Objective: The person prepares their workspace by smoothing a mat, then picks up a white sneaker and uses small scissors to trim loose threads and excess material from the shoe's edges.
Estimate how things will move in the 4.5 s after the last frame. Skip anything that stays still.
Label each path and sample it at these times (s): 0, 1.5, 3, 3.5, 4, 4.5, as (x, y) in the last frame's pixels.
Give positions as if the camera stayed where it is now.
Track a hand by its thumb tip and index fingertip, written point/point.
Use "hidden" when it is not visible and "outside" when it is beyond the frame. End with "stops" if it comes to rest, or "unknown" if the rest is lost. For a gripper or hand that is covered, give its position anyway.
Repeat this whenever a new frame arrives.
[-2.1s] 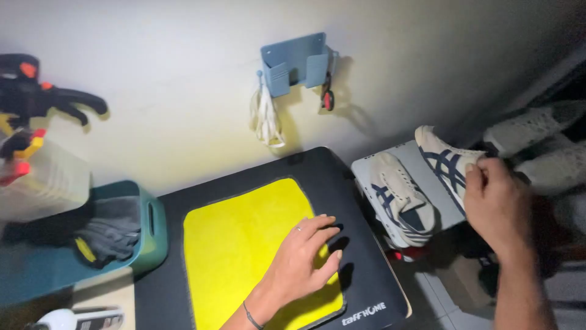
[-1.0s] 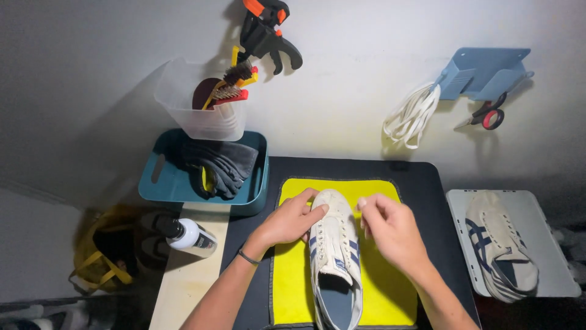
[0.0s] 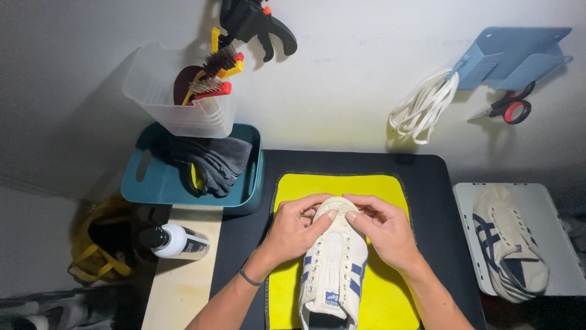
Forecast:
white sneaker with navy stripes: (333, 270) (325, 269) (323, 265) (327, 262) (308, 275) (307, 275)
small red and black scissors: (508, 106) (508, 106) (500, 105) (550, 74) (461, 170) (372, 210)
left hand: (335, 215)/(339, 200) (330, 218)/(333, 204) (338, 242)/(348, 236) (338, 240)/(345, 234) (338, 242)/(347, 232) (333, 235)/(341, 227)
right hand: (347, 217)/(344, 199) (358, 204)/(350, 201) (516, 106)/(524, 104) outside (473, 169)/(533, 149) (385, 217)/(382, 208)

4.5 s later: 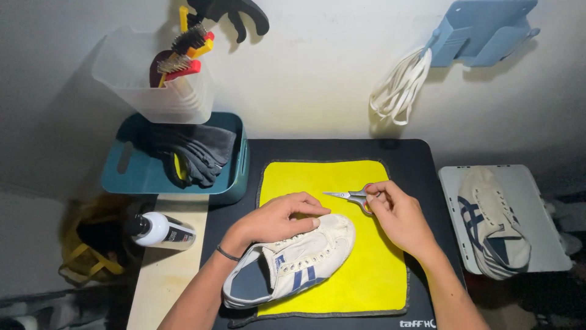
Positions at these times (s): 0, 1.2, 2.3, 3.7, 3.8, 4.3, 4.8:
white sneaker with navy stripes: (293, 261) (307, 263) (303, 259) (308, 254) stops
small red and black scissors: (359, 197) (363, 208) (380, 234) (389, 216) (386, 217) (380, 199) (358, 198)
left hand: (318, 220)/(326, 213) (347, 226)/(343, 226) (347, 215)/(344, 217) (334, 191)/(323, 200) (333, 197)/(316, 207) (284, 229)/(287, 221) (282, 269)/(271, 263)
right hand: (369, 201)/(366, 192) (367, 219)/(374, 213) (392, 257)/(405, 239) (397, 236)/(407, 231) (385, 244)/(401, 228) (370, 220)/(378, 218) (354, 222)/(368, 200)

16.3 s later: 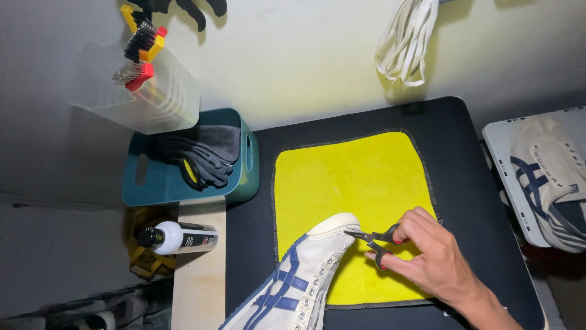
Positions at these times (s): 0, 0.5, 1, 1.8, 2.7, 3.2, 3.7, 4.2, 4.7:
small red and black scissors: (375, 241) (376, 238) (388, 220) (389, 216) (378, 213) (376, 212) (384, 203) (388, 194) (386, 194)
right hand: (378, 257)/(398, 247) (383, 248)/(400, 244) (392, 240)/(408, 234) (392, 237)/(412, 235) (387, 233)/(403, 219) (383, 232)/(400, 217) (394, 226)/(412, 212) (391, 217)/(410, 205) (389, 217)/(407, 205)

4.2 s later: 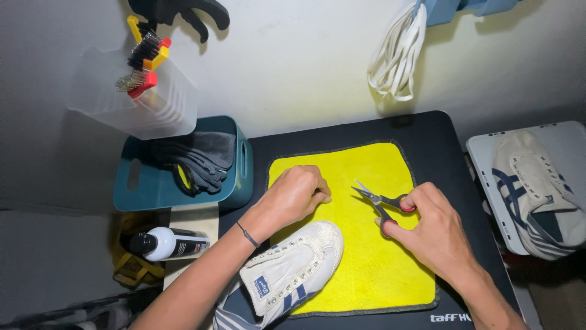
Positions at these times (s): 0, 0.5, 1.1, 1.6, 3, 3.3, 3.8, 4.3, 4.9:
small red and black scissors: (381, 203) (379, 202) (378, 203) (379, 201) (218, 186) (199, 179) (206, 178) (266, 172) (498, 160)
bundle of folded grey cloths: (198, 161) (198, 161) (198, 161) (198, 161) (197, 164) (179, 169) (128, 181) (105, 210) (334, 185)
left hand: (329, 200)/(331, 194) (326, 188)/(323, 189) (236, 175)/(234, 193) (142, 186)/(155, 200) (160, 164)/(173, 166) (137, 166)/(147, 173) (72, 188)/(89, 171) (27, 225)/(39, 204) (279, 173)/(289, 170)
right hand: (383, 225)/(402, 213) (382, 224)/(399, 214) (379, 226)/(397, 212) (381, 226)/(400, 212) (233, 207)/(239, 189) (208, 203)/(217, 184) (211, 204)/(225, 188) (259, 201)/(269, 184) (453, 167)/(453, 164)

